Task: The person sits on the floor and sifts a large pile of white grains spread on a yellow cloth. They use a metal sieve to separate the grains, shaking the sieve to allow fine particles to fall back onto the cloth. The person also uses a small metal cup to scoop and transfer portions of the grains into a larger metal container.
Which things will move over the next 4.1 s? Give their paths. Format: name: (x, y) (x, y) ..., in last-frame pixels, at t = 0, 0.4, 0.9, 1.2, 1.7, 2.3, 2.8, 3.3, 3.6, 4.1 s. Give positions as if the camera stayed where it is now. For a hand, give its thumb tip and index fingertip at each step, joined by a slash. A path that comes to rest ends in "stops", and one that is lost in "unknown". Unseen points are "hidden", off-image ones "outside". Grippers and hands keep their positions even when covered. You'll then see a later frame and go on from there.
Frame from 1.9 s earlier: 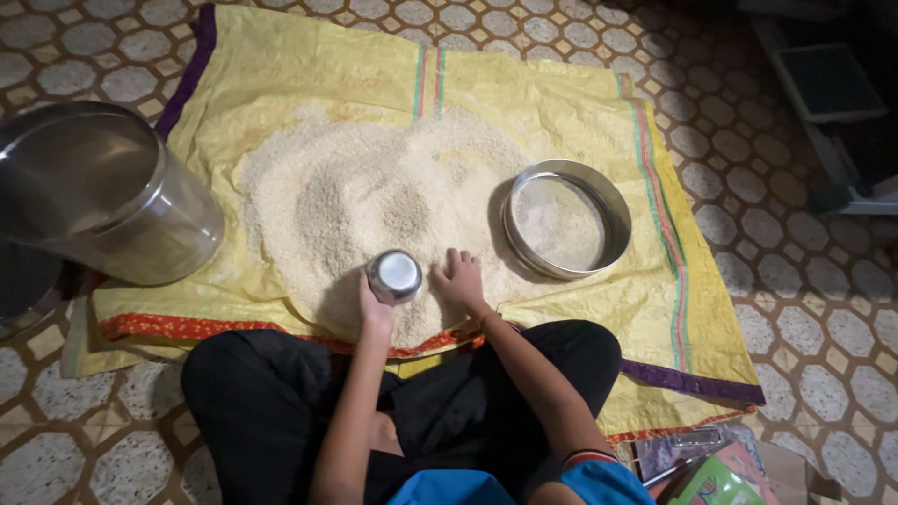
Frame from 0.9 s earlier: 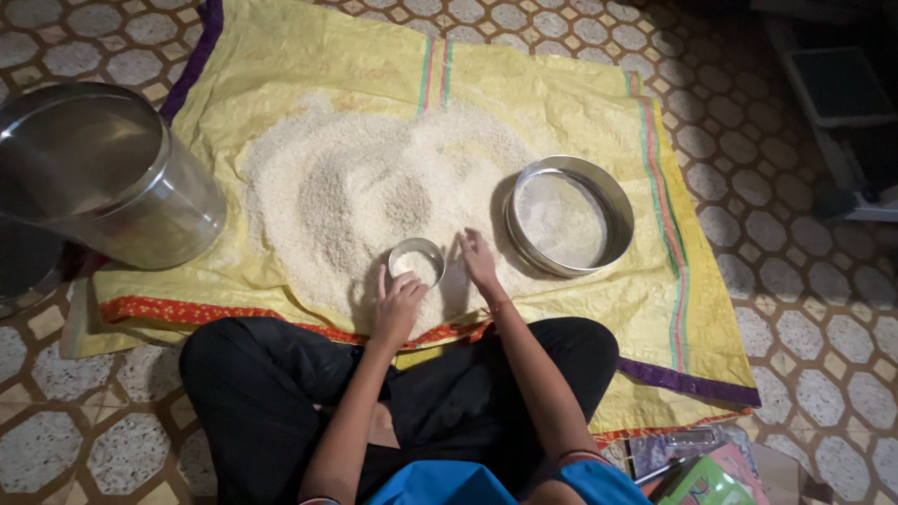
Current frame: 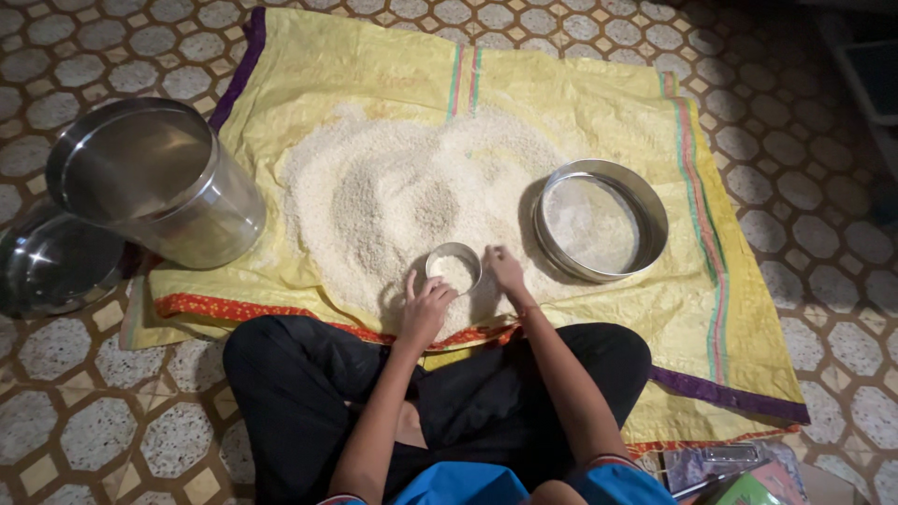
small steel cup: (453, 268) (449, 268) (451, 266) (433, 267) (436, 274) (438, 277) (435, 271) (438, 275) stops
left hand: (442, 300)/(455, 294) (439, 299)/(453, 293) (453, 296)/(455, 286) (427, 277)/(407, 256) (423, 282)/(414, 264) (424, 280)/(413, 259) (420, 280)/(411, 265) stops
right hand: (487, 245)/(491, 249) (507, 237)/(489, 240) (483, 249)/(486, 261) (484, 246)/(472, 255) (485, 244)/(490, 247) (474, 245)/(466, 246) (482, 248)/(470, 255) (480, 245)/(477, 252) (477, 249)/(467, 258) (476, 256)/(481, 260)

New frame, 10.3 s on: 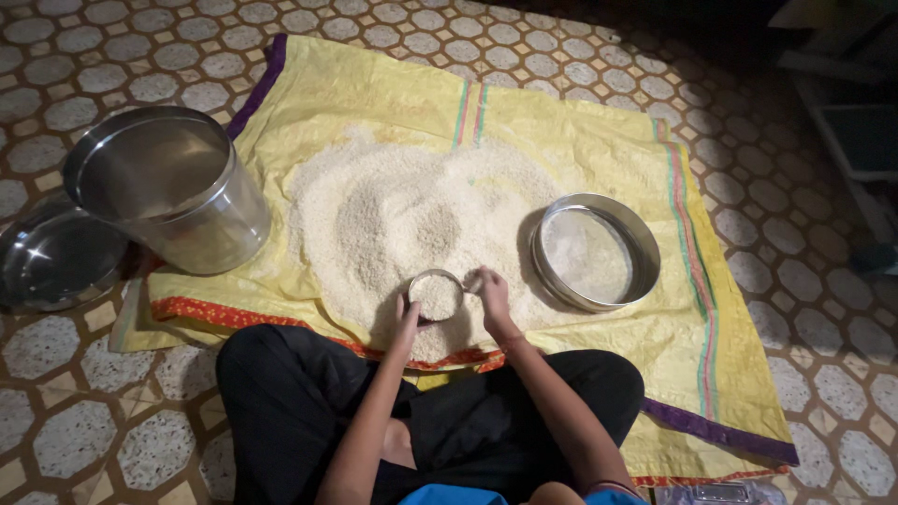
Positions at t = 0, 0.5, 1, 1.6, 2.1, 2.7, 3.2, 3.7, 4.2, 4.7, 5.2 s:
small steel cup: (435, 296) (436, 295) (434, 294) (436, 292) (433, 292) (434, 293) (434, 293) (435, 293) (434, 293) (436, 298) (460, 290)
left hand: (419, 295)/(403, 286) (420, 294)/(405, 284) (419, 294)/(401, 288) (418, 294)/(402, 288) (418, 293)/(402, 287) (418, 295)/(401, 288) (419, 295)/(403, 287) (420, 291)/(400, 284) (418, 294)/(403, 286) (421, 299)/(412, 285) (440, 280)/(434, 263)
right hand: (476, 268)/(464, 274) (468, 276)/(461, 283) (466, 273)/(469, 277) (465, 273)/(466, 272) (458, 274)/(454, 276) (473, 271)/(462, 278) (466, 282)/(466, 283) (462, 270)/(458, 271) (471, 273)/(465, 281) (472, 276)/(464, 280) (481, 267)/(454, 266)

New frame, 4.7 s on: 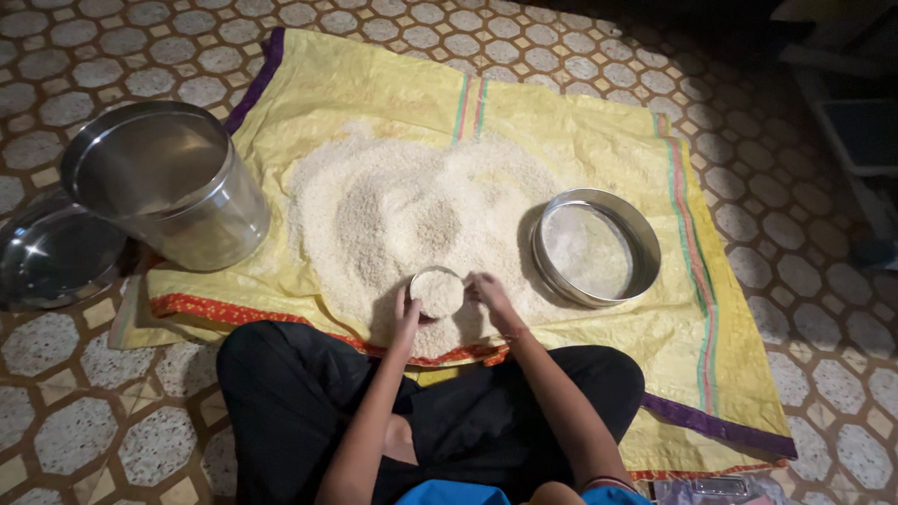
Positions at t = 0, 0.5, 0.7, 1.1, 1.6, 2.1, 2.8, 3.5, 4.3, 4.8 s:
small steel cup: (436, 293) (461, 285) (473, 283) (459, 275) (474, 289) (478, 278) (469, 280) stops
left hand: (422, 295)/(412, 280) (441, 276)/(435, 258) (472, 271)/(455, 242) (524, 287)/(522, 263) (508, 259)/(506, 242) (488, 270)/(483, 242) (507, 281)/(508, 251) (461, 244)/(460, 251) (485, 295)/(453, 263) (475, 294)/(449, 265)
right hand: (472, 272)/(464, 275) (482, 263)/(455, 261) (491, 273)/(468, 262) (497, 275)/(478, 261) (493, 271)/(471, 263) (499, 273)/(477, 262) (501, 272)/(484, 255) (487, 273)/(466, 260) (494, 276)/(471, 266) (485, 275)/(464, 263)

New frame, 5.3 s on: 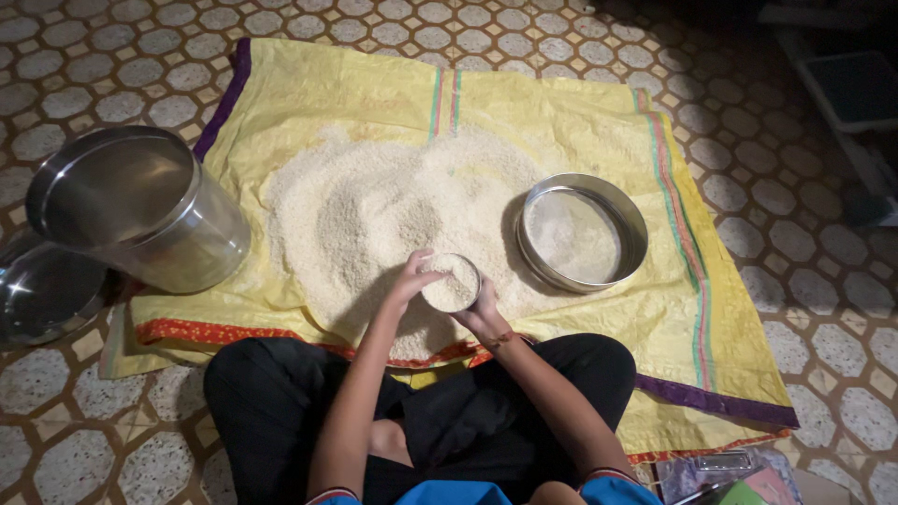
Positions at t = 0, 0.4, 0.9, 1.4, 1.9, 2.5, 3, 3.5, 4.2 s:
small steel cup: (450, 282) (450, 283) (451, 281) (441, 283) (443, 292) (413, 325) (322, 347) (261, 274) hidden
large steel canister: (139, 209) (139, 209) (139, 209) (139, 209) (139, 209) (140, 211) (225, 268) (252, 268) (252, 269)
left hand: (446, 274)/(432, 251) (439, 260)/(425, 244) (421, 265)/(431, 268) (406, 270)/(421, 268) (388, 264)/(394, 260) (210, 242)/(207, 240) (317, 317)/(312, 308) (343, 313)/(340, 305) (339, 317)/(336, 309)
right hand: (471, 268)/(448, 260) (473, 269)/(447, 261) (470, 267)/(447, 261) (467, 269)/(451, 266) (467, 277)/(437, 271) (435, 302)/(401, 306) (355, 308)/(296, 323) (278, 241)/(254, 250) (235, 300)/(241, 277)

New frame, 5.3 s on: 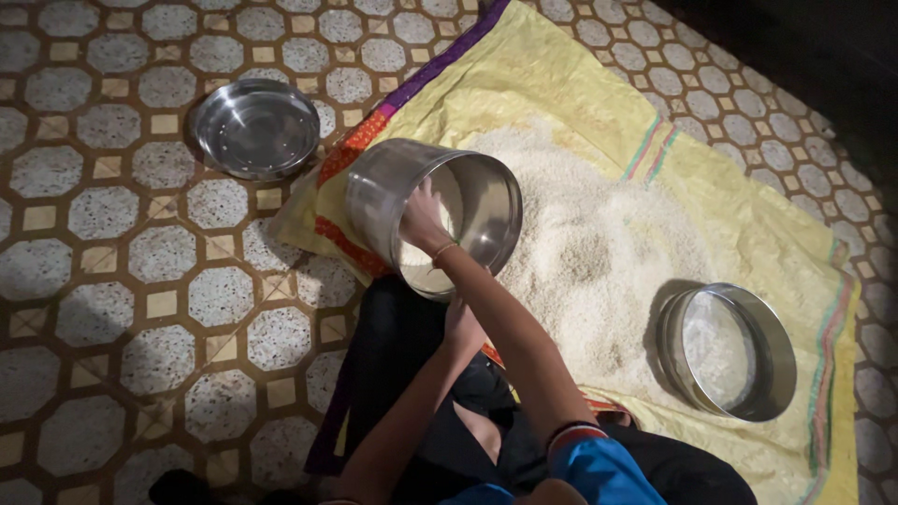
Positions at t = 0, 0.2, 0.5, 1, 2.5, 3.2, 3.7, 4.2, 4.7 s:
small steel cup: hidden hidden (409, 246) (430, 257) (579, 285) (579, 335) (585, 296) (577, 316) (582, 326)
large steel canister: (434, 217) (434, 216) (432, 215) (429, 219) (442, 198) (444, 149) (430, 149) (423, 147) (423, 146)
left hand: (494, 301)/(490, 277) (493, 300)/(490, 276) (487, 298)/(487, 281) (493, 303)/(484, 279) (489, 275)/(472, 256) (478, 199)/(451, 202) (468, 192)/(446, 200) stops
right hand: (389, 219)/(386, 192) (397, 236)/(394, 199) (415, 241)/(413, 228) (410, 233)/(422, 233) (594, 257)/(590, 279) (595, 303)/(590, 325) (605, 270)/(598, 291) (582, 314)/(597, 305) (577, 354)/(571, 343)

